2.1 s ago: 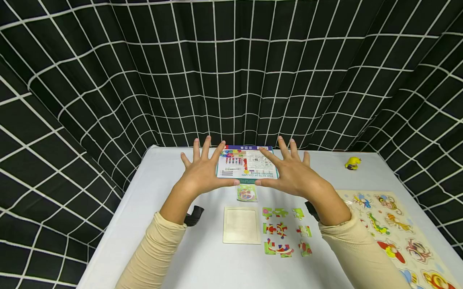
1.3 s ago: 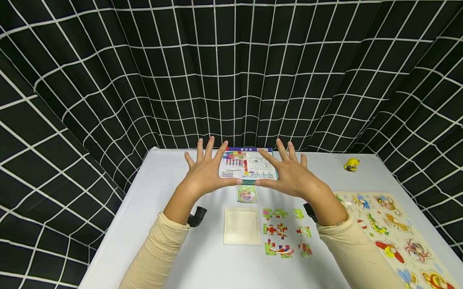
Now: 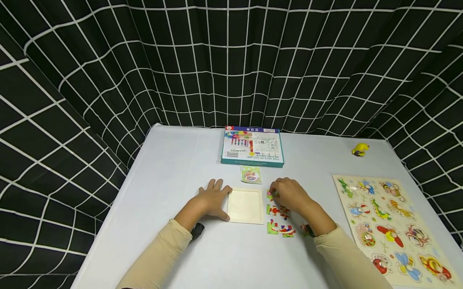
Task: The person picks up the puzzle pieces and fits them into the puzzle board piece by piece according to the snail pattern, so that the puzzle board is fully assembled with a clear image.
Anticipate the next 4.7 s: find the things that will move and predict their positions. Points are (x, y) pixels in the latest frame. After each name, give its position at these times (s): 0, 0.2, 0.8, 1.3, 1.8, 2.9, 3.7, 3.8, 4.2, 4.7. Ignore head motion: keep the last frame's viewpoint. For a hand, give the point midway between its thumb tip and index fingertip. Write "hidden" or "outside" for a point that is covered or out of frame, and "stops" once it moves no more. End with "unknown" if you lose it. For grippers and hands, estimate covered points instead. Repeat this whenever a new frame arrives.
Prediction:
green puzzle corner piece with pink flower: (271, 194) (267, 192) (235, 196) stops
green puzzle edge piece: (285, 196) (285, 196) (285, 196) (285, 196) (282, 192) (281, 193) (244, 195) stops
right hand: (276, 197) (273, 195) (242, 196) (243, 198) (283, 193) (287, 195) (251, 197) (251, 197) (250, 198) (264, 195)

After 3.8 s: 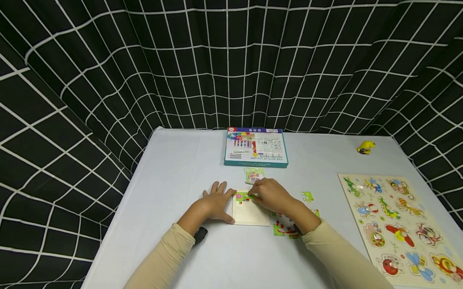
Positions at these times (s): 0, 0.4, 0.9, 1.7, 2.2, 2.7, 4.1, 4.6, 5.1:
green puzzle corner piece: (307, 197) (307, 197) (307, 197) (309, 196) (309, 196) (277, 196) (260, 197) stops
right hand: (255, 199) (255, 199) (269, 196) (311, 199) (313, 197) (284, 197) (271, 199) (283, 213) (282, 210)

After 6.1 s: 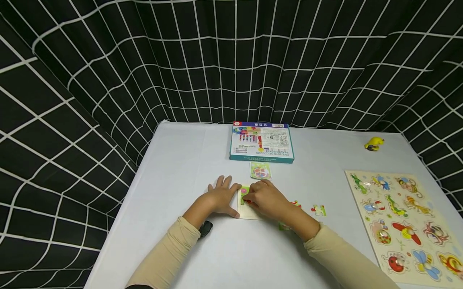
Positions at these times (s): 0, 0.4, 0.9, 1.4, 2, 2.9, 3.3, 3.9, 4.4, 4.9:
red patterned puzzle center piece: hidden hidden hidden (294, 209) (294, 208) (254, 201) stops
right hand: (251, 204) (252, 204) (286, 204) (300, 210) (299, 210) (261, 204) (260, 203) (276, 203) (323, 210) (326, 211)

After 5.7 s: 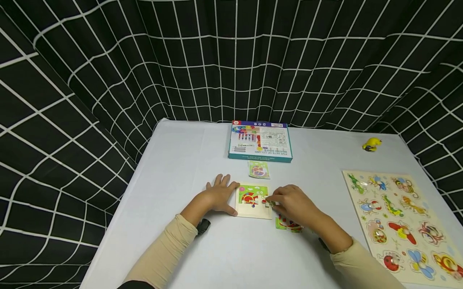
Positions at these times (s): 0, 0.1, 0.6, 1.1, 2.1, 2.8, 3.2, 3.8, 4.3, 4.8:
green puzzle corner piece with red marks: (281, 223) (281, 223) (281, 223) (281, 223) (281, 223) (274, 219) (250, 209) (244, 210) stops
right hand: (276, 206) (272, 206) (267, 204) (268, 203) (273, 211) (278, 220) (255, 209) (248, 209) (252, 215) (294, 222)

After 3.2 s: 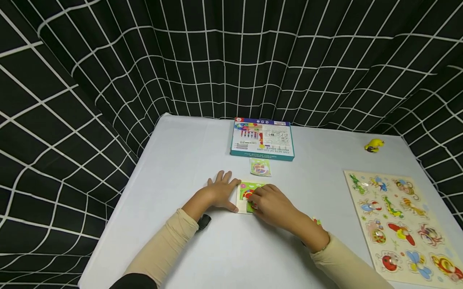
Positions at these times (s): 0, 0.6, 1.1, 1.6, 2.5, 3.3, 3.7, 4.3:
red and purple striped puzzle piece: hidden hidden hidden (294, 225) (263, 207) (253, 206) stops
right hand: (257, 207) (249, 206) (254, 213) (296, 221) (272, 210) (260, 209) (272, 212) (318, 233)

